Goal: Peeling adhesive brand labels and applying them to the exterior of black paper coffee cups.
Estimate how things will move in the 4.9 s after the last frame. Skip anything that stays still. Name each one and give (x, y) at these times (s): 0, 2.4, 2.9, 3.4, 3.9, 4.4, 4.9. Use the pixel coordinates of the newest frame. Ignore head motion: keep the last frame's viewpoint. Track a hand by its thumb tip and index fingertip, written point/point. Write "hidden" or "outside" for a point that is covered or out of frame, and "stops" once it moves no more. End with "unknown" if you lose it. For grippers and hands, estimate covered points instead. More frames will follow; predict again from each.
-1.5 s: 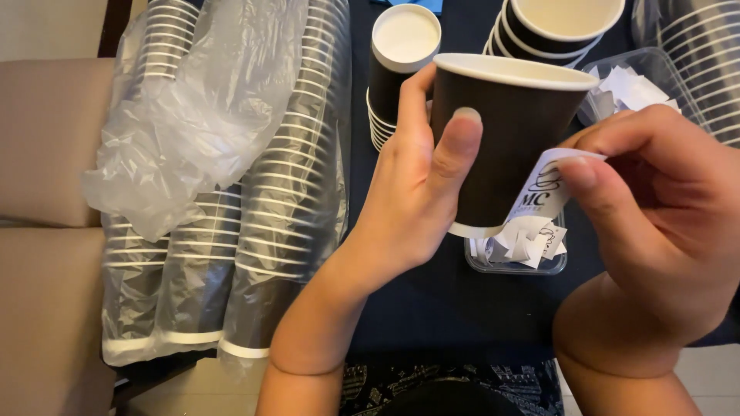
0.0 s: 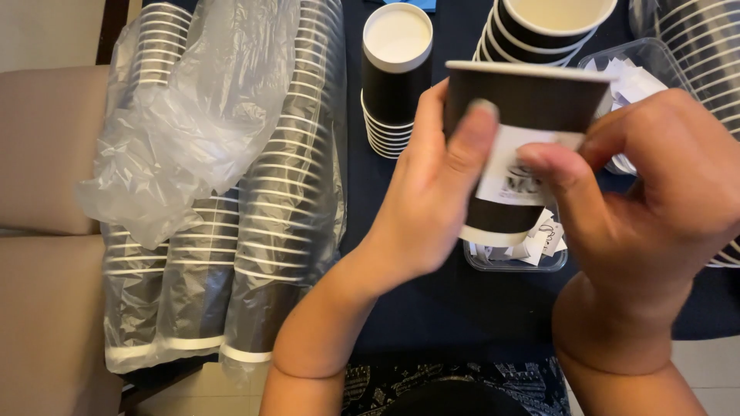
white MC Coffee label: hidden hidden hidden (535, 148) (514, 164) (482, 119) (470, 140)
left hand: (480, 114)/(478, 81) (548, 190)/(541, 156) (500, 209)/(527, 199) (533, 157)/(531, 135) (504, 160)/(510, 165) (486, 144)/(502, 137) (496, 168)/(483, 111)

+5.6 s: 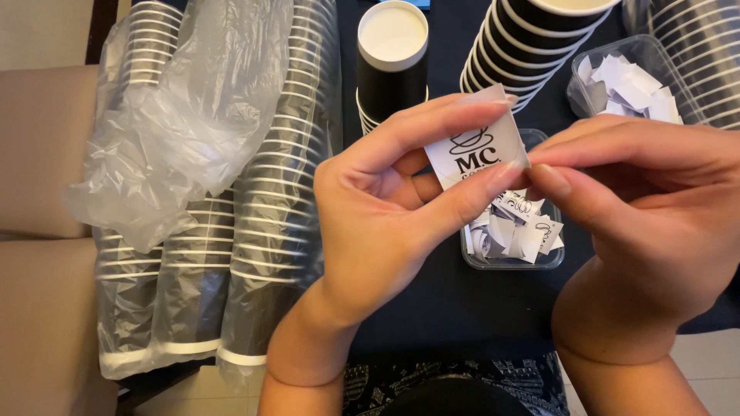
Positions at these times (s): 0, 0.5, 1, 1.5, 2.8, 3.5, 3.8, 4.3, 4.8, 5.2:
black paper cup: (392, 62) (392, 62) (392, 62) (392, 62) (392, 62) (394, 74) (454, 39) (451, 141) (434, 102) (486, 143)
white MC Coffee label: (475, 144) (500, 139) (439, 117) (446, 144) (581, 54) outside outside (567, 36) (629, 60) (514, 183)
left hand: (508, 183)/(489, 114) (522, 167)/(513, 141) (372, 133)/(360, 133) (398, 171)/(350, 165) (445, 175)/(298, 23) (414, 141)/(384, 89) (421, 128)/(332, 38) (486, 246)/(374, 20) (469, 154)/(395, 52) (448, 162)/(435, 72)
right hand: (536, 162)/(541, 155) (532, 163)/(543, 155) outside (628, 92)/(625, 84) (626, 61)/(625, 67) (376, 91)/outside (481, 83)/outside (606, 126)/(588, 53) (708, 80)/(697, 47) (536, 150)/(567, 159)

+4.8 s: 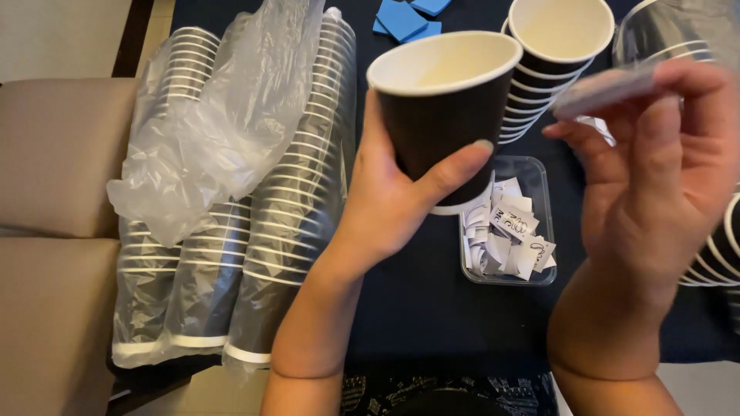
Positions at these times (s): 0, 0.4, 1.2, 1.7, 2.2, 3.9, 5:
black paper cup: (446, 118) (489, 153) (498, 156) (514, 159) (511, 156) (564, 36) hidden
white MC Coffee label: (605, 90) (512, 188) (510, 185) (527, 175) (518, 174) hidden hidden
left hand: (476, 156)/(416, 76) (460, 155)/(448, 94) (523, 192)/(466, 97) (504, 154)/(482, 94) (478, 142)/(468, 91) (417, 110)/(405, 62) (490, 147)/(497, 116)
right hand: (663, 107)/(658, 83) (531, 161)/(557, 169) (521, 159)/(551, 173) (516, 167)/(599, 143) (502, 224)/(602, 164) unknown

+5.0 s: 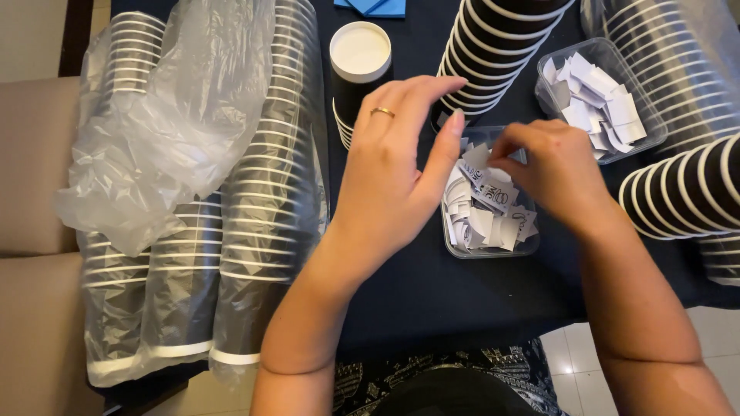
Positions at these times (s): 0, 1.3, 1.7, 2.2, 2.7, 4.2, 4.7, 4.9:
white MC Coffee label: hidden (453, 143) (457, 147) (459, 148) (459, 148) (461, 128) (516, 139) (515, 139)
left hand: (453, 120)/(458, 86) (485, 163)/(470, 140) (490, 171)/(477, 143) (487, 175)/(478, 141) (490, 176)/(480, 143) (410, 134)/(385, 116) (475, 167)/(440, 128) (512, 180)/(480, 139)
right hand: (493, 162)/(499, 153) (506, 152)/(507, 159) (514, 160)/(514, 161) (516, 166)/(513, 166) (514, 166)/(514, 170) (644, 83)/(640, 85) (582, 114)/(575, 114) (589, 160)/(536, 159)

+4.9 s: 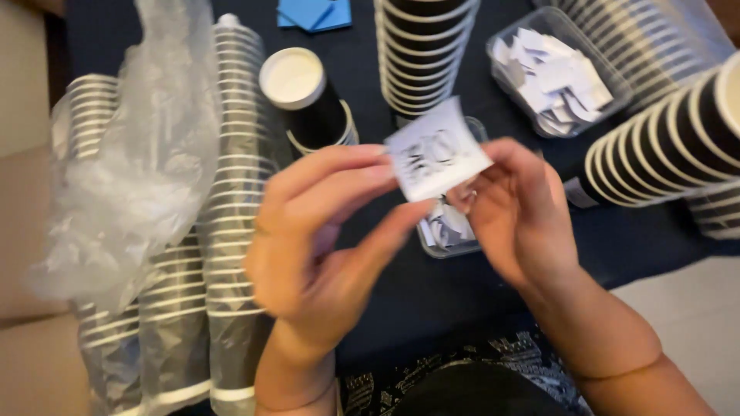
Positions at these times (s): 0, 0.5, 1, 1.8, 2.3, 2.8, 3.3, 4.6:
black paper cup: (303, 97) (303, 97) (293, 107) (295, 146) (285, 96) (350, 157) (350, 161) (360, 139)
white MC Coffee label: (436, 150) hidden hidden hidden hidden hidden hidden (391, 173)
left hand: (423, 201)/(375, 169) (342, 135)/(217, 61) (345, 148)/(284, 101) (393, 258)/(348, 83) (283, 135)/(271, 72) (360, 173)/(359, 84) (382, 188)/(333, 65) (367, 160)/(315, 79)
right hand: (523, 154)/(477, 158) (389, 84)/(403, 57) (279, 112)/outside (378, 237)/(480, 169) (356, 168)/(450, 92) (477, 147)/(496, 138) (451, 142)/(483, 153) (463, 124)/(480, 114)

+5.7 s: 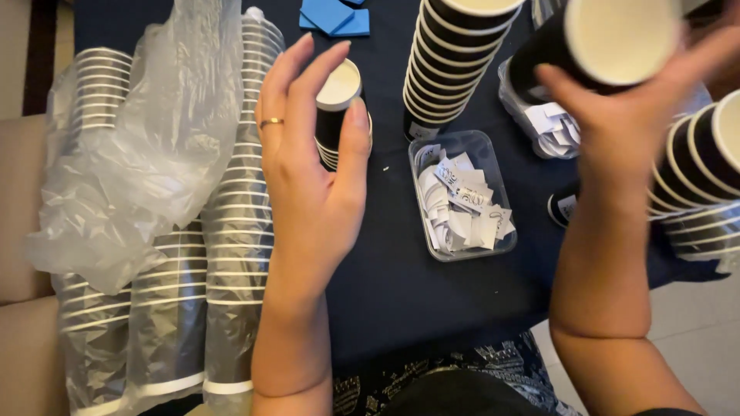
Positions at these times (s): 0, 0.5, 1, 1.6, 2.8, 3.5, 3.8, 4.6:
black paper cup: (595, 44) (495, 96) (497, 90) stops
white MC Coffee label: (536, 92) (479, 123) stops
white MC Coffee label: hidden hidden (485, 187) (472, 172) (432, 132) (446, 137) (449, 132) (400, 123)
left hand: (353, 108)/(340, 53) (360, 107)/(352, 56) (369, 109)/(364, 61) (449, 161)/(452, 164) (454, 169)/(446, 107) (462, 178)/(451, 113) (468, 173)/(461, 109) (377, 122)/(342, 130)
right hand: (541, 55)/outside (464, 121)/(530, 65) (487, 189)/(491, 184) (503, 119)/(536, 113) (483, 170)/(478, 162) (503, 181)/(496, 168) (502, 174)/(503, 157) (583, 74)/(575, 74)

